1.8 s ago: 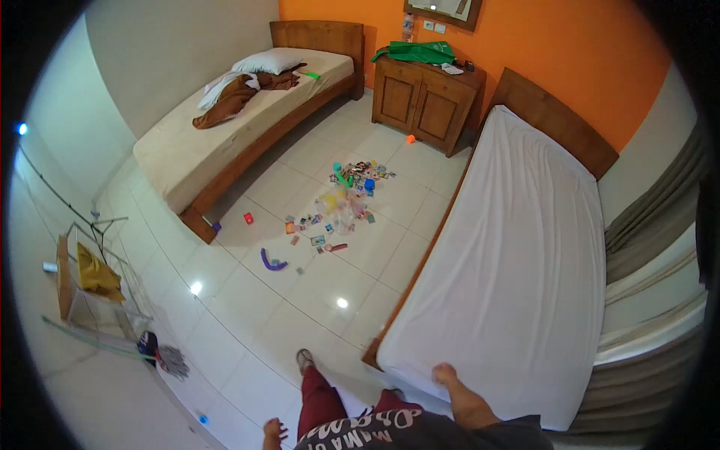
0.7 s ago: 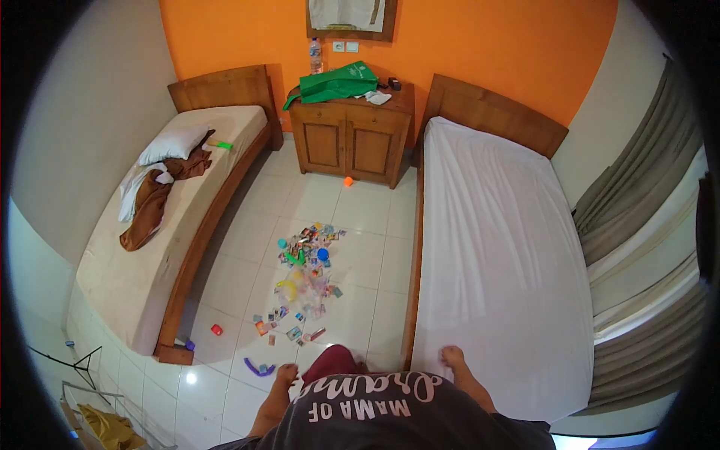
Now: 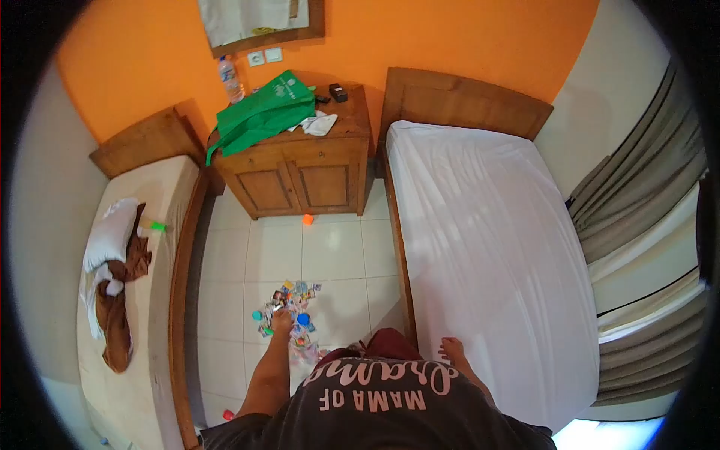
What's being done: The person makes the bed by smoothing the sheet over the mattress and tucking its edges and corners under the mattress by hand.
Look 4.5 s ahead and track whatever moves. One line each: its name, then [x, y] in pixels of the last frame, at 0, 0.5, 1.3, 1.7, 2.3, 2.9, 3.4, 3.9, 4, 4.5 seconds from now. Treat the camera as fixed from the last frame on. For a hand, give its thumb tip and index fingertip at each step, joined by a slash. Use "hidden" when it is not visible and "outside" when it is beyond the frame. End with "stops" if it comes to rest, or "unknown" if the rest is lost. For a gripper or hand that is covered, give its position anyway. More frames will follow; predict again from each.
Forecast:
white bed sheet: [495, 253] [495, 253] [495, 253] [455, 187] [450, 184] [457, 200] [476, 203] [466, 238] [461, 234] [477, 259]
left hand: [290, 309]/[289, 310] [396, 195]/[395, 200] [392, 143]/[391, 153] [398, 132]/[403, 141] [403, 137]/[405, 145] [401, 137]/[399, 143] [403, 125]/[398, 125] [399, 126]/[394, 130] [399, 128]/[395, 132] [406, 166]/[399, 175]
right hand: [442, 339]/[441, 340] [434, 254]/[432, 259] [401, 221]/[398, 221] [406, 218]/[407, 214] unknown

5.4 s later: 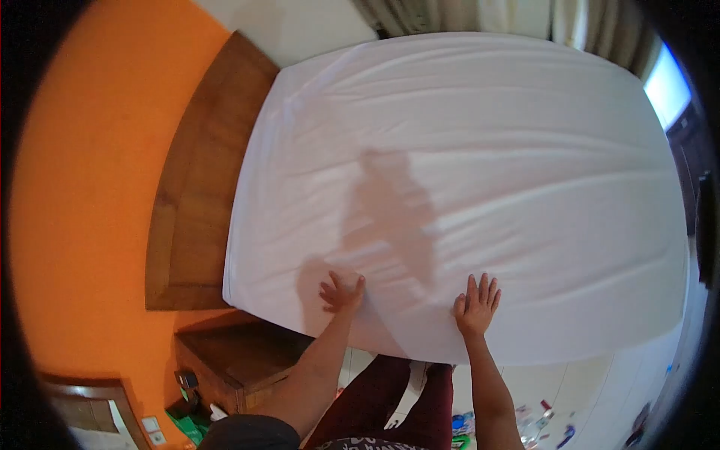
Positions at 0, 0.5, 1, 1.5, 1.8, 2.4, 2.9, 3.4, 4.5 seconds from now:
white bed sheet: [467, 197] [467, 197] [467, 197] [398, 196] [372, 197] [331, 174] [344, 143] [339, 126] [357, 110]
left hand: [371, 283]/[335, 277] [297, 240]/[263, 242] [297, 237]/[260, 240] [296, 242]/[261, 247] [297, 245]/[262, 251] [295, 245]/[259, 246] [256, 209]/[252, 212] [280, 143]/[270, 147] [277, 117]/[266, 124]
right hand: [478, 299]/[486, 282] [476, 277]/[484, 260] [364, 181]/[370, 163] [290, 132]/[302, 133] [294, 128]/[301, 130] [336, 124]/[337, 118] [342, 123]/[343, 116] [340, 121]/[344, 115] [314, 63]/[320, 62]

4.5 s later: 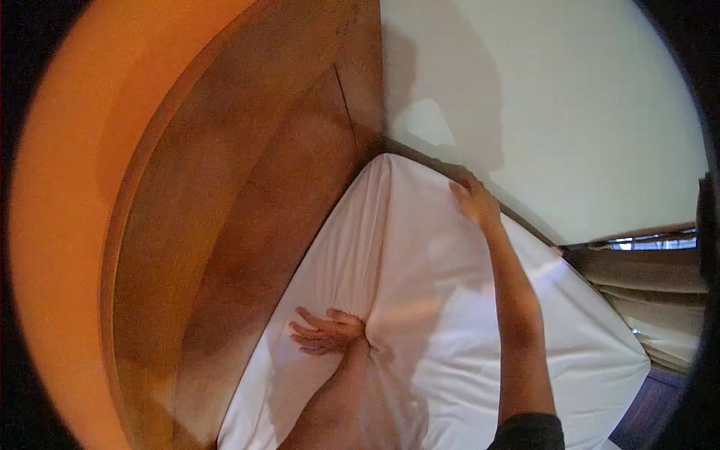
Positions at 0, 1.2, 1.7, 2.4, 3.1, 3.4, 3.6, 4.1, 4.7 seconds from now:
white bed sheet: [456, 332] [439, 333] [430, 373] [430, 373] [460, 374] [470, 371] [470, 371] [479, 369] [483, 370]
left hand: [325, 309]/[296, 313] [352, 298]/[325, 282] [360, 302]/[340, 282] [391, 310]/[372, 294] [422, 289]/[414, 286] [396, 265]/[381, 261] [399, 262]/[382, 255] [384, 251]/[371, 250] [389, 251]/[376, 247]
right hand: [455, 191]/[464, 187] [402, 159]/[415, 160] [475, 261]/[486, 243] [494, 397]/[507, 390] [496, 394]/[510, 388] [497, 395]/[512, 388] [498, 394]/[512, 388] [529, 370]/[525, 382] [540, 355]/[532, 368]

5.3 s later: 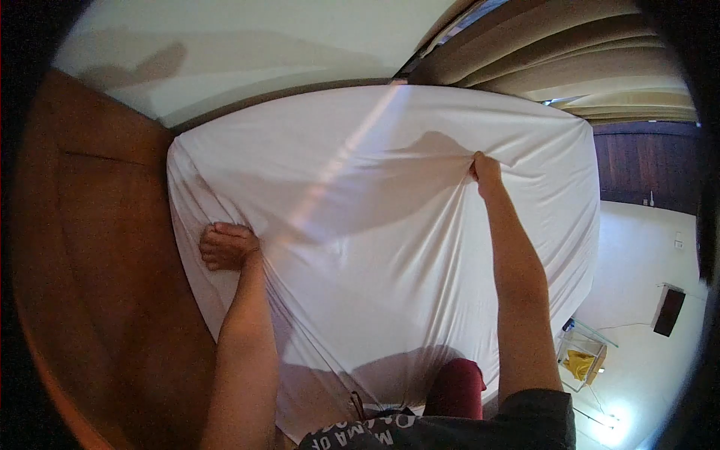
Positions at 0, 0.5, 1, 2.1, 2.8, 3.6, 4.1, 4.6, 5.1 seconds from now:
white bed sheet: [399, 236] [394, 230] [413, 225] [382, 236] [368, 244] [334, 226] [326, 232] [316, 232] [320, 241]
left hand: [219, 221]/[208, 228] [216, 220]/[209, 227] [190, 214]/[185, 217] unknown
right hand: [474, 154]/[470, 165] [446, 150]/[452, 153] [441, 153]/[448, 153] [438, 152]/[445, 152] [347, 135]/[354, 133] [187, 133]/[196, 129] [182, 148]/[185, 139] [171, 153]/[173, 140] [176, 150]/[177, 138]

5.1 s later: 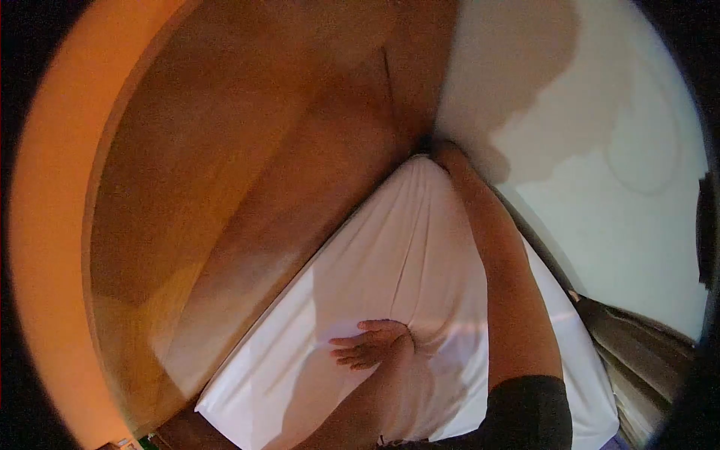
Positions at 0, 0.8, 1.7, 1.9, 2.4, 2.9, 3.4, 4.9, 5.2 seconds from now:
white bed sheet: [428, 343] [441, 348] [468, 347] [468, 347] [482, 358] [462, 342] [461, 347] [432, 338] [431, 338]
right hand: [428, 152]/[437, 143] [433, 142]/[441, 152] [469, 186]/[471, 169] [514, 340]/[527, 331] [549, 276]/[546, 278] [523, 258]/[527, 254] [539, 259]/[544, 260] [479, 219]/[481, 217] [470, 201]/[472, 194]

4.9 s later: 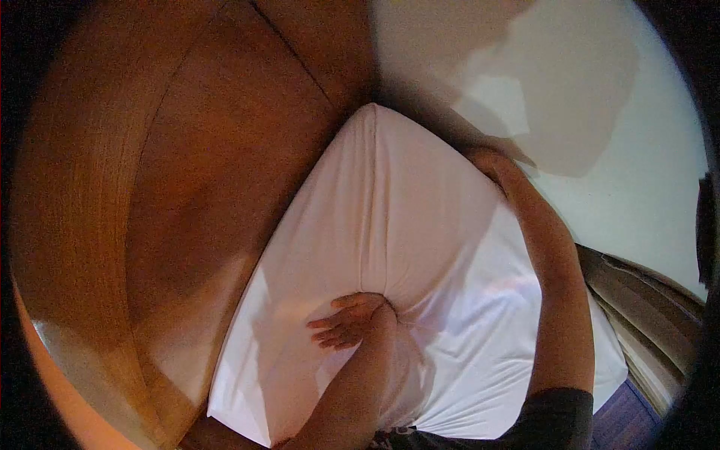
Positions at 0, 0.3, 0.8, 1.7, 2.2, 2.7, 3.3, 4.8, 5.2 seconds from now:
white bed sheet: [422, 309] [419, 313] [406, 307] [406, 307] [406, 307] [406, 307] outside [408, 445] [409, 438]
right hand: [459, 166]/[461, 165] [446, 146]/[448, 138] [493, 391]/[507, 389] [473, 404]/[490, 404] [459, 422]/[481, 425] [401, 432]/[415, 431] outside outside outside

